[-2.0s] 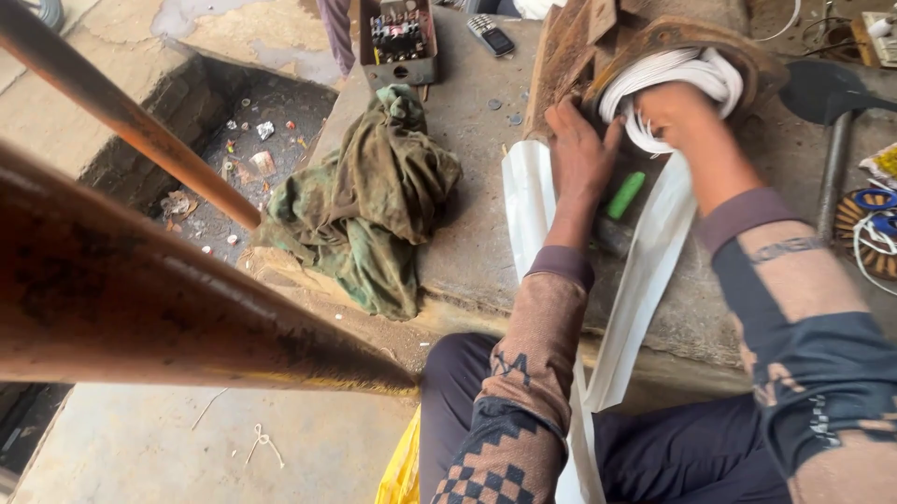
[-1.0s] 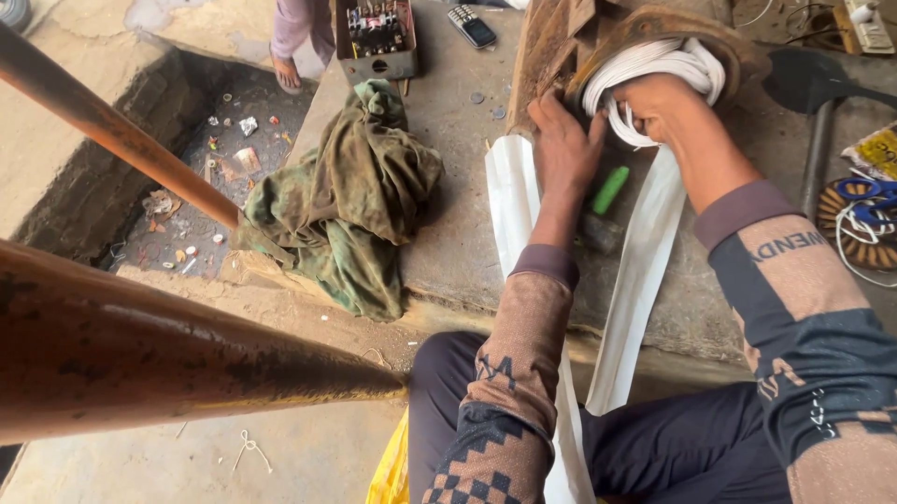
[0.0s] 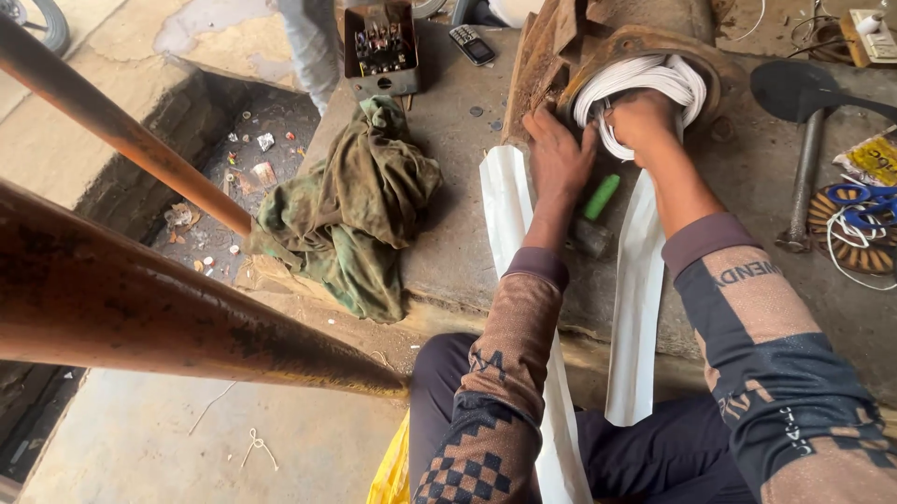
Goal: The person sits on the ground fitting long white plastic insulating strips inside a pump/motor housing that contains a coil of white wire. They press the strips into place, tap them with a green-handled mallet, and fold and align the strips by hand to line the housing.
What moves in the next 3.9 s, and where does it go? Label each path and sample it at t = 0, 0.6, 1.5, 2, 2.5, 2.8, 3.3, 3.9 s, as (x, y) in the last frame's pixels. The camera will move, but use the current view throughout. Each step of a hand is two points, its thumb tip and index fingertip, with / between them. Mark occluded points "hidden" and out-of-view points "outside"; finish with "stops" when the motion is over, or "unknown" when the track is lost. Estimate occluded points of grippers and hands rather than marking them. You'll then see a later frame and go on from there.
long white plastic insulating strip: (636, 273) (647, 265) (681, 245) (694, 244) stops
left hand: (596, 119)/(546, 99) (593, 121)/(546, 99) (625, 105)/(560, 103) (620, 106)/(550, 98) (609, 107)/(561, 106) (618, 105)/(564, 100) (635, 94)/(566, 87) (657, 141)/(667, 117)
right hand: (591, 101)/(596, 96) (594, 106)/(596, 105) (622, 176)/(628, 127) (811, 246)/(803, 232) (806, 252)/(807, 239) (795, 250)/(794, 239) (800, 253)/(800, 243) (800, 255)/(798, 245)

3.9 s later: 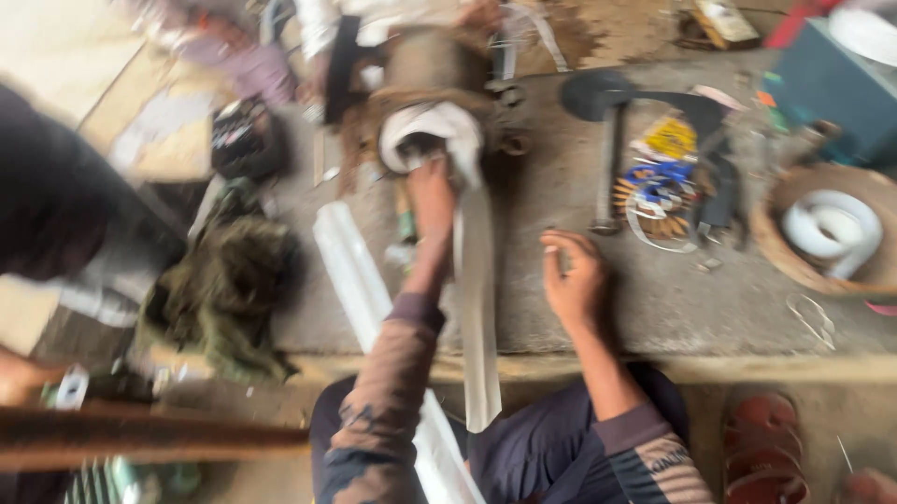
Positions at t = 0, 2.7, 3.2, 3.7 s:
long white plastic insulating strip: (476, 280) hidden (451, 202) (452, 209)
left hand: (442, 174)/(445, 152) (431, 136)/(434, 136) (445, 138)/(446, 141) (449, 144)/(452, 149)

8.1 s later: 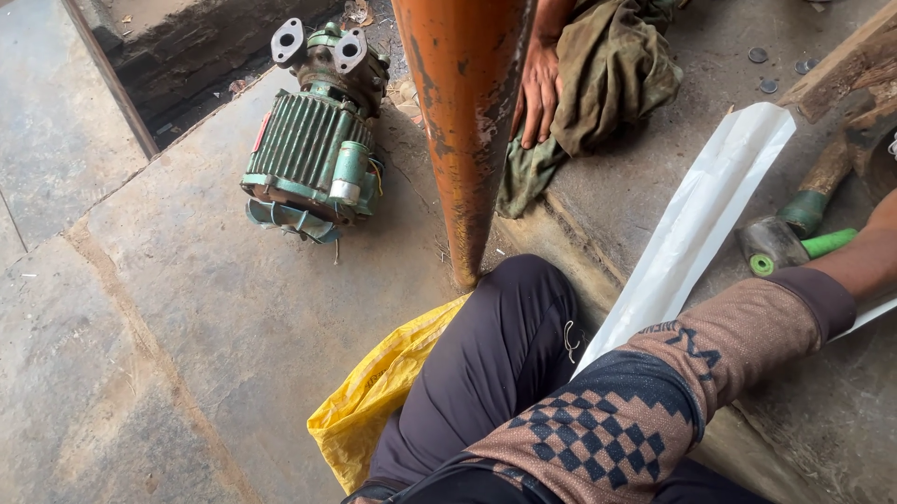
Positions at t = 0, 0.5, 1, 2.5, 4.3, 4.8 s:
long white plastic insulating strip: hidden hidden (873, 325) (872, 363) (801, 340) (814, 336)

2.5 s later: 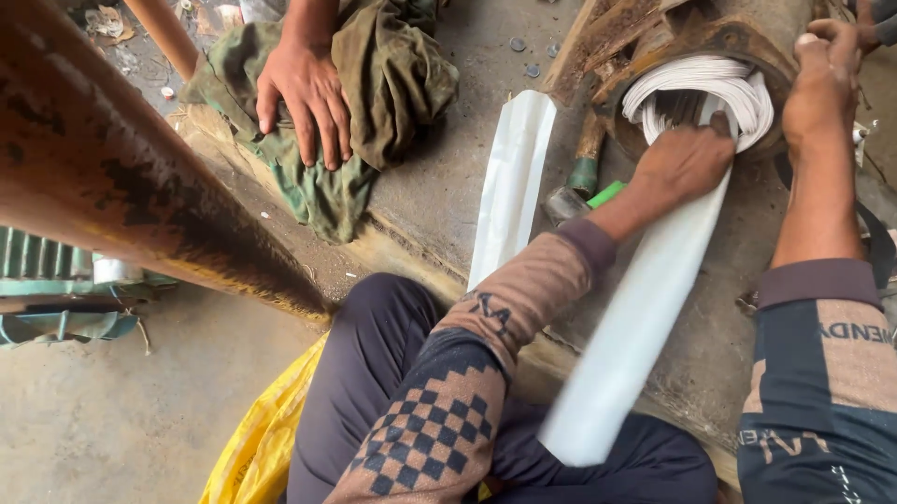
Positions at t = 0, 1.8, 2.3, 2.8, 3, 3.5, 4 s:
long white plastic insulating strip: (656, 280) (609, 280) (617, 273) (586, 269) (592, 268) (633, 285) (637, 310)
left hand: (722, 152)/(717, 153) (701, 159)/(706, 136) (697, 167)/(697, 158) (696, 169)/(701, 136) (678, 175)/(701, 141) (679, 170)/(693, 152) (682, 171)/(693, 154)

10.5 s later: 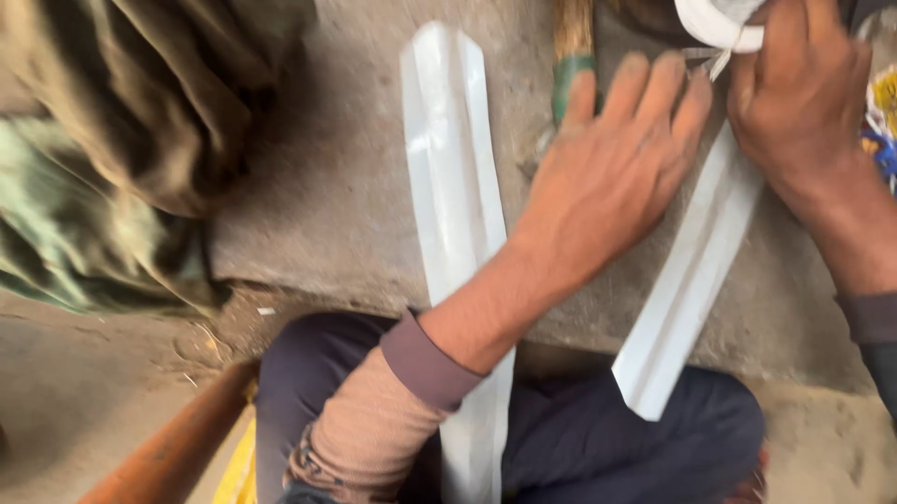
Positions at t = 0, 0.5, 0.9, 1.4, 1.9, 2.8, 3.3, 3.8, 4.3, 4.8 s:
coil of white wire: (722, 20) (732, 16) (736, 17) outside stops
short white tie string: (712, 60) (712, 60) (712, 60) (712, 60) (741, 42) (712, 34) (731, 49) (732, 20) (729, 21) (581, 80)
left hand: (678, 137)/(696, 62) (669, 140)/(674, 107) (662, 138)/(669, 114) (667, 148)/(683, 99) (790, 59)/(754, 43) (725, 47)/(695, 71) (717, 47)/(688, 67) (707, 38)/(680, 55) (690, 35)/(674, 43) (658, 1)/outside
right hand: (764, 54)/(767, 38) (758, 69)/(790, 29) (804, 53)/(802, 29) (760, 66)/(750, 72) (756, 56)/(735, 59) (743, 58)/(731, 74) (788, 90)/(772, 113) (859, 39)/(842, 44) (827, 74)/(822, 91) (576, 258)/(567, 244)

